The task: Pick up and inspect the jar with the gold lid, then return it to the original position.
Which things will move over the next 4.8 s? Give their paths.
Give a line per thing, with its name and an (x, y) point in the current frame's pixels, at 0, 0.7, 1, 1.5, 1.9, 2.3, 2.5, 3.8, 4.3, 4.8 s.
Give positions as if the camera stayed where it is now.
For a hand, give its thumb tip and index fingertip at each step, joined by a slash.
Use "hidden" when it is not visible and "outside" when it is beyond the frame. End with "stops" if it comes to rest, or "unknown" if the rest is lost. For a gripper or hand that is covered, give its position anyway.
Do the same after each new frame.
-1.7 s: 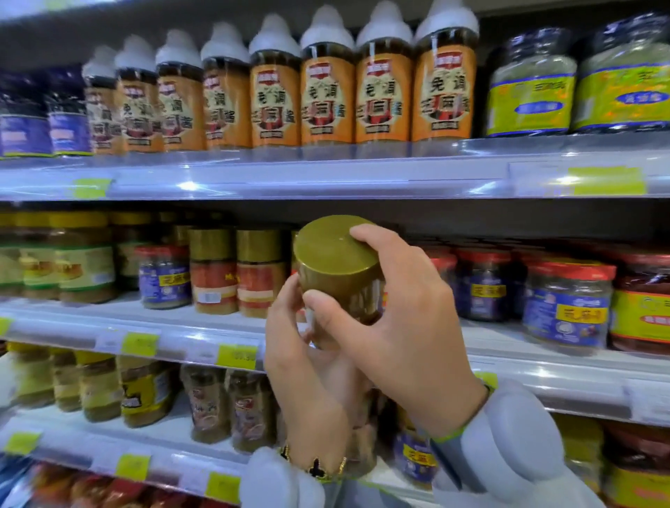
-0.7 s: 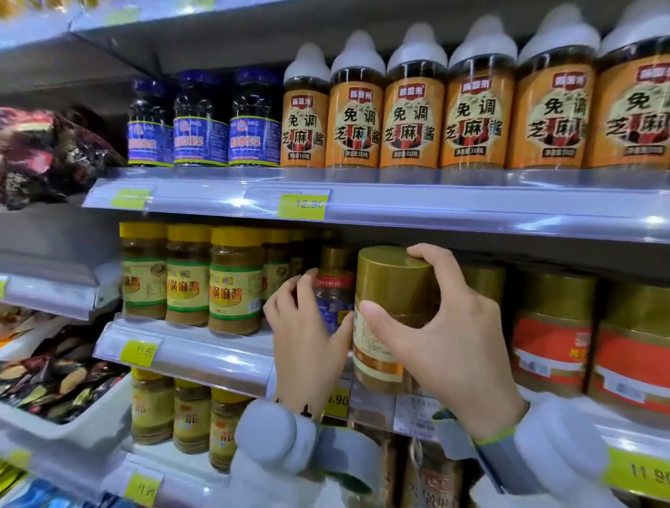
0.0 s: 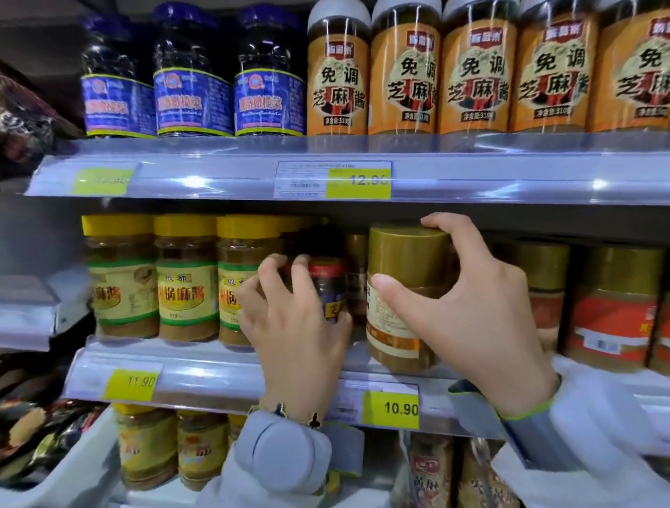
gold-lid jar with white label: (406, 299) (363, 293) (362, 290) (376, 295) (388, 296) (389, 294) (389, 295) (372, 293) (370, 294) (366, 295)
left hand: (340, 318)/(300, 268) (377, 324)/(343, 290) (374, 321)/(345, 287) (389, 332)/(347, 288) (382, 328)/(361, 303) (386, 330)/(363, 295) (386, 329)/(361, 295) (389, 333)/(346, 289) stops
right hand: (375, 283)/(414, 219) (340, 272)/(379, 222) (354, 261)/(385, 199) (405, 262)/(399, 235) (402, 257)/(396, 237) (352, 257)/(385, 233) (364, 252)/(383, 230) (365, 255)/(359, 234) (364, 258)/(356, 238) (354, 273)/(375, 247)

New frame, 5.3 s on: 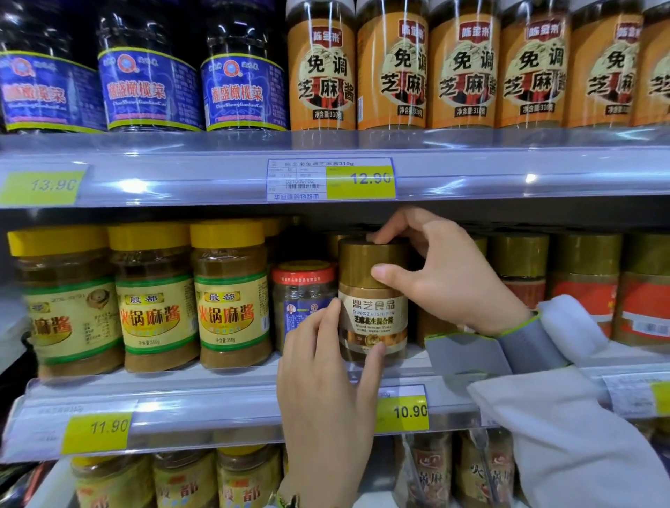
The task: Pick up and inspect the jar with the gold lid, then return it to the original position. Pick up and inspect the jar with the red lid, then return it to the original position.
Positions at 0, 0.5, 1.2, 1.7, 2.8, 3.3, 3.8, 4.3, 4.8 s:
small red-lid jar with blue label: (305, 307) (305, 307) (305, 307) (305, 307) (298, 302) (308, 301) (295, 292) (347, 338) (442, 370)
left hand: (382, 342)/(340, 299) (378, 346)/(343, 304) (378, 343)/(340, 299) (372, 341)/(342, 302) (315, 352)/(258, 298) (347, 316)/(259, 264) (358, 316)/(245, 241) (420, 386)/(314, 273) (544, 441)/(430, 307)
right hand: (364, 267)/(372, 245) (360, 255)/(359, 241) (365, 252)/(361, 239) (368, 252)/(359, 237) (297, 317)/(286, 302) (363, 281)/(344, 265) (393, 270)/(384, 235) (410, 314)/(370, 286) (520, 374)/(463, 326)

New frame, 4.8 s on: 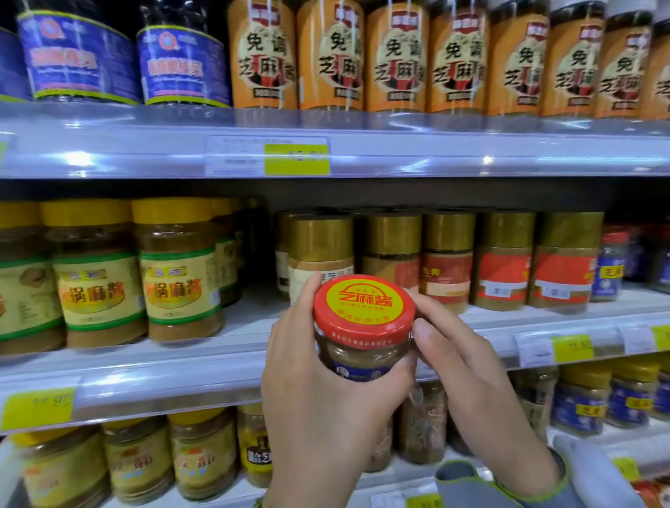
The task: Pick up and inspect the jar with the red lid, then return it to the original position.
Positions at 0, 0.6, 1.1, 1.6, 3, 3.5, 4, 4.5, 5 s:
small red-lid jar with blue label: (363, 330) (666, 326) outside outside (661, 262) (651, 263) stops
left hand: (431, 378)/(345, 273) outside/(624, 268) outside outside (659, 287)/(640, 262) (662, 295)/(620, 260) (651, 299)/(629, 255) (664, 293)/(625, 252) (651, 296)/(628, 257)
right hand: (415, 325)/(378, 290) outside/(646, 284) outside outside (665, 242)/(631, 225) (669, 242)/(630, 223) outside/(634, 226) outside/(632, 223) outside/(633, 224)

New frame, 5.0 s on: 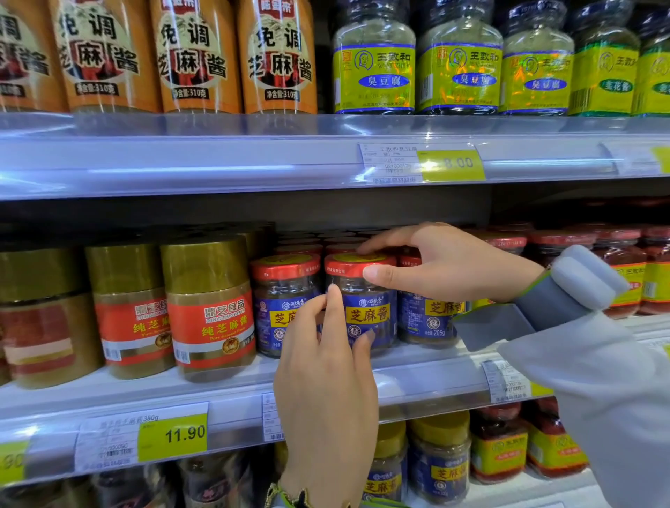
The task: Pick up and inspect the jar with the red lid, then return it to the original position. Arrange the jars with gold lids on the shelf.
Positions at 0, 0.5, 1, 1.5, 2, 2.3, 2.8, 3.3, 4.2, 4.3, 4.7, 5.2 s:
gold-lid jar with bright red label: (209, 309) (209, 309) (209, 309) (209, 309) (209, 309) (209, 309) (209, 309) (209, 309) (202, 309) (197, 308) (183, 311) (178, 311)
left hand: (367, 346)/(332, 295) (375, 346)/(333, 296) (378, 344)/(334, 293) (377, 342)/(337, 289) (428, 357)/(421, 316) (450, 366)/(444, 326) (303, 371)/(290, 329) (90, 365)/(84, 320) (129, 286)/(113, 241) (128, 286)/(115, 242) (120, 281)/(90, 229) (111, 294)/(93, 235)
right hand: (358, 268)/(350, 249) (359, 270)/(353, 250) (363, 270)/(352, 251) (430, 245)/(414, 242) (479, 335)/(460, 318) (482, 351)/(460, 335) (374, 343)/(357, 337) (200, 253)/(208, 229) (172, 259)/(201, 239) (165, 256)/(196, 234) (120, 242)/(139, 214) (123, 251)/(133, 230)

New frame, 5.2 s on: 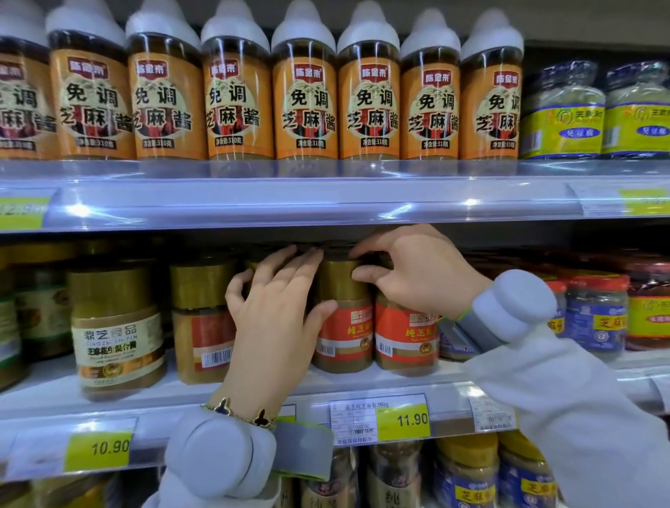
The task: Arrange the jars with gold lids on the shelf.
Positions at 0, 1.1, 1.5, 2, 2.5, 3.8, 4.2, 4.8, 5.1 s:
left hand: (330, 300)/(316, 251) (329, 299)/(319, 252) (322, 300)/(318, 250) (323, 303)/(318, 247) (356, 341)/(313, 262) (353, 348)/(305, 324) (349, 355)/(309, 328) (350, 359)/(310, 325) (351, 357)/(314, 326)
right hand: (352, 265)/(345, 248) (346, 268)/(338, 248) (328, 265)/(329, 246) (322, 261)/(330, 245) (374, 334)/(380, 246) (414, 307)/(418, 314) (349, 257)/(336, 245) (343, 260)/(332, 242) (426, 282)/(406, 252)

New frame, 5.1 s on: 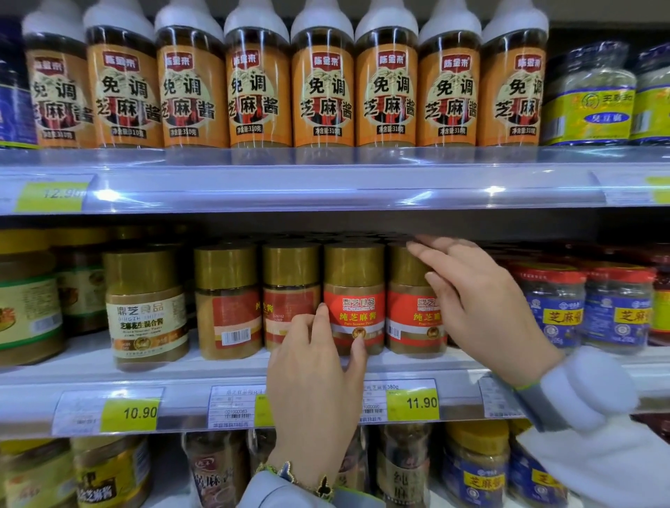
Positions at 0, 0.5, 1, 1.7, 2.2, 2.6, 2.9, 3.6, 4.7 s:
gold-lid jar with bright red label: (417, 301) (417, 299) (417, 299) (404, 291) stops
left hand: (360, 341)/(326, 310) (359, 341)/(323, 310) (358, 340)/(326, 311) (268, 330)/(261, 291) (267, 327)/(263, 291) (265, 324)/(260, 290) (257, 324)/(259, 290) (238, 329)/(219, 276) (234, 340)/(208, 274)
right hand: (436, 269)/(417, 240) (419, 261)/(411, 242) (410, 260)/(408, 239) (268, 263)/(268, 236) (278, 259)/(269, 238) (283, 258)/(268, 239) (282, 259)/(270, 242) (244, 256)/(260, 231) (275, 256)/(269, 242)

